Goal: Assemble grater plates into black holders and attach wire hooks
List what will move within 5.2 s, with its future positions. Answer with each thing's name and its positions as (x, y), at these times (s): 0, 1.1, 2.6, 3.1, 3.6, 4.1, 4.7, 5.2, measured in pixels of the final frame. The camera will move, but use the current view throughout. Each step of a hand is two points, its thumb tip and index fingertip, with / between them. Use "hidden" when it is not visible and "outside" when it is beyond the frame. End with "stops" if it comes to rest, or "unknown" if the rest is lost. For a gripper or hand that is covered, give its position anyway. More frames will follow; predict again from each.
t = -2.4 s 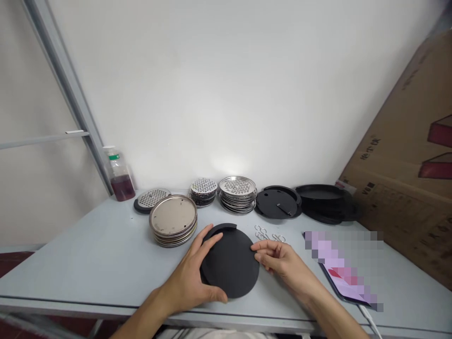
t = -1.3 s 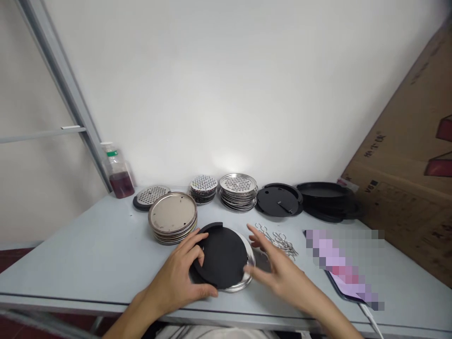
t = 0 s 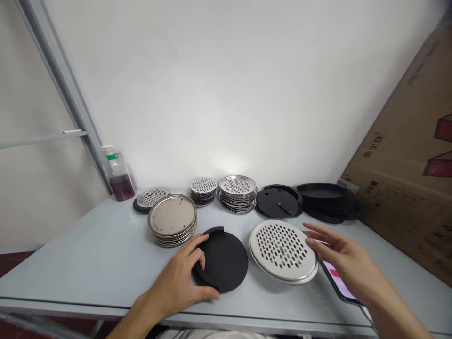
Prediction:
black round holder: (221, 260) (220, 264) (226, 262) (227, 262) (226, 261) (231, 257) (234, 256) (231, 262)
perforated silver grater plate: (283, 251) (237, 256) (233, 257) (234, 257) (233, 256) (235, 248) hidden hidden
left hand: (215, 298)/(202, 273) (222, 300)/(217, 241) (220, 285)/(210, 230) (220, 287)/(212, 230) (219, 297)/(220, 242) (224, 275)/(218, 245) (213, 255)/(210, 231) (211, 268)/(207, 243)
right hand: (303, 236)/(299, 225) (255, 284)/(251, 242) (252, 282)/(243, 234) (250, 283)/(244, 233) (250, 289)/(242, 234) (253, 260)/(248, 230) (248, 287)/(249, 224) (247, 308)/(239, 233)

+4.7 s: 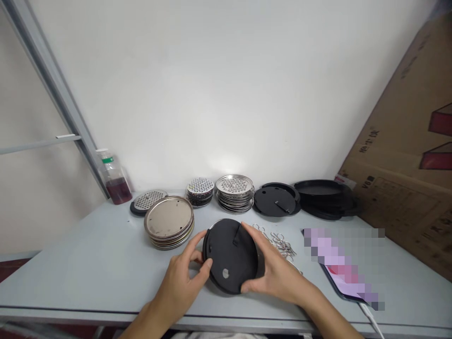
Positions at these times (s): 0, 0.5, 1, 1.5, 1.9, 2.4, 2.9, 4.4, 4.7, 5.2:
black round holder: (230, 256) (227, 263) (226, 266) stops
small wire hook: hidden hidden (258, 231) (258, 231) (258, 231) (260, 231) (256, 229) (227, 234) stops
left hand: (208, 257)/(206, 232) (207, 270)/(203, 245) (208, 272)/(202, 251) (226, 232)/(227, 224) (246, 229)/(248, 229) (257, 239)/(256, 235) (251, 227)/(249, 227) (226, 230)/(226, 239) stops
right hand: (243, 287)/(244, 224) (243, 309)/(235, 233) (250, 303)/(240, 234) (260, 225)/(256, 228) (270, 232)/(269, 235) (268, 239)/(268, 242) (265, 237)/(262, 238) (230, 232)/(228, 232) (228, 234)/(225, 232) (232, 235)/(223, 235)

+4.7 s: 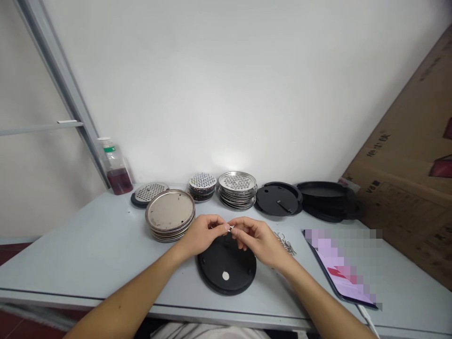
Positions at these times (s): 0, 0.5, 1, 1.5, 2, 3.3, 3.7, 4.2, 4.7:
small wire hook: (230, 229) (230, 226) (232, 219) (233, 220) (233, 225) (232, 226) (231, 226) (230, 230) (233, 226)
left hand: (230, 226)/(229, 235) (230, 224)/(229, 233) (230, 226)/(231, 217) (231, 224)/(231, 216) (229, 230)/(235, 230) (230, 228)/(235, 223) (226, 225)/(232, 222) (231, 225)/(232, 224) (229, 227)/(235, 224)
right hand: (232, 230)/(228, 228) (235, 231)/(225, 230) (239, 223)/(231, 224) (238, 223)/(231, 223) (236, 227)/(228, 231) (236, 227)/(237, 242) (234, 229)/(234, 239) (231, 231)/(235, 234) (231, 233)/(225, 223)

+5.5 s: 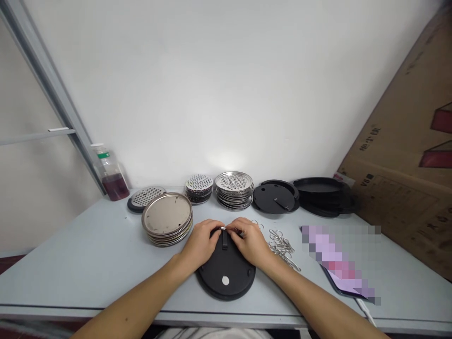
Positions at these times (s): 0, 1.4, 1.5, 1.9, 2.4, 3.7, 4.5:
left hand: (219, 230)/(227, 228) (217, 233)/(224, 233) (217, 233)/(224, 234) (216, 233)/(222, 235) (216, 235)/(223, 236) (218, 241)/(229, 225) (227, 254)/(229, 222)
right hand: (232, 231)/(225, 232) (234, 236)/(225, 236) (233, 235)/(224, 235) (232, 235)/(222, 235) (233, 237)/(225, 239) (236, 238)/(230, 239) (237, 238)/(235, 240)

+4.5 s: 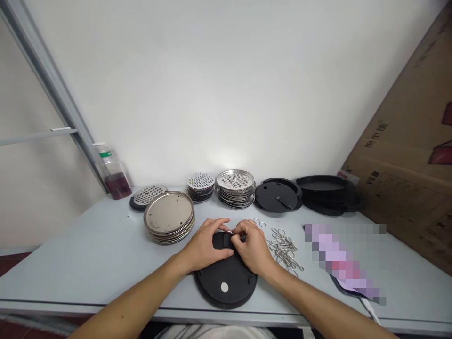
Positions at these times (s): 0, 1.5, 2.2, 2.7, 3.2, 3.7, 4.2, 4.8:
black round holder: (225, 271) (229, 263) (234, 253) (209, 239) (223, 253) (224, 259) stops
perforated silver grater plate: hidden hidden hidden (218, 236) (228, 247) (227, 252) (226, 251) (230, 250)
small wire hook: (229, 232) (237, 227) (217, 221) hidden hidden hidden hidden hidden
left hand: (228, 253)/(230, 221) (242, 306)/(241, 252) (244, 287)/(237, 233) (208, 238)/(198, 217) (224, 278)/(201, 225) (224, 295)/(208, 233) (222, 301)/(214, 235) (225, 302)/(220, 256)
right hand: (239, 236)/(237, 239) (239, 220)/(236, 223) (248, 212)/(239, 210) (227, 264)/(227, 210) (245, 293)/(228, 219) (249, 295)/(228, 223) (248, 293)/(227, 223) (251, 228)/(240, 214)

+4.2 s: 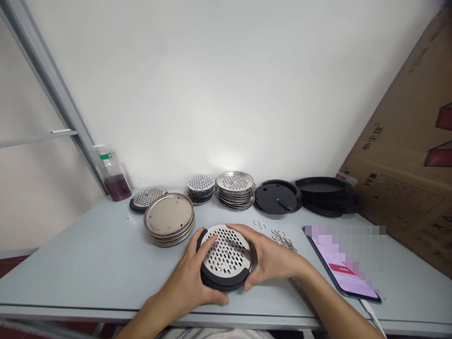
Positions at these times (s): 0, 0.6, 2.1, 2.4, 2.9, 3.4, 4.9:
black round holder: (224, 260) (226, 263) (93, 259) (112, 240) stops
perforated silver grater plate: (227, 253) (231, 252) (97, 249) (115, 234) stops
beige round metal tray: (169, 215) (169, 215) (169, 215) (169, 215) (169, 215) (169, 215) (218, 229)
left hand: (223, 303)/(215, 237) (227, 305)/(220, 258) (95, 271)/(93, 259) (112, 255)/(110, 241) (156, 226)/(155, 214) (226, 237)/(230, 232) (235, 246)/(239, 253)
right hand: (249, 295)/(227, 225) (251, 230)/(240, 216) (241, 248)/(228, 231) (248, 222)/(243, 215) (257, 221)/(254, 219) (253, 230)/(248, 226) (256, 223)/(252, 222)

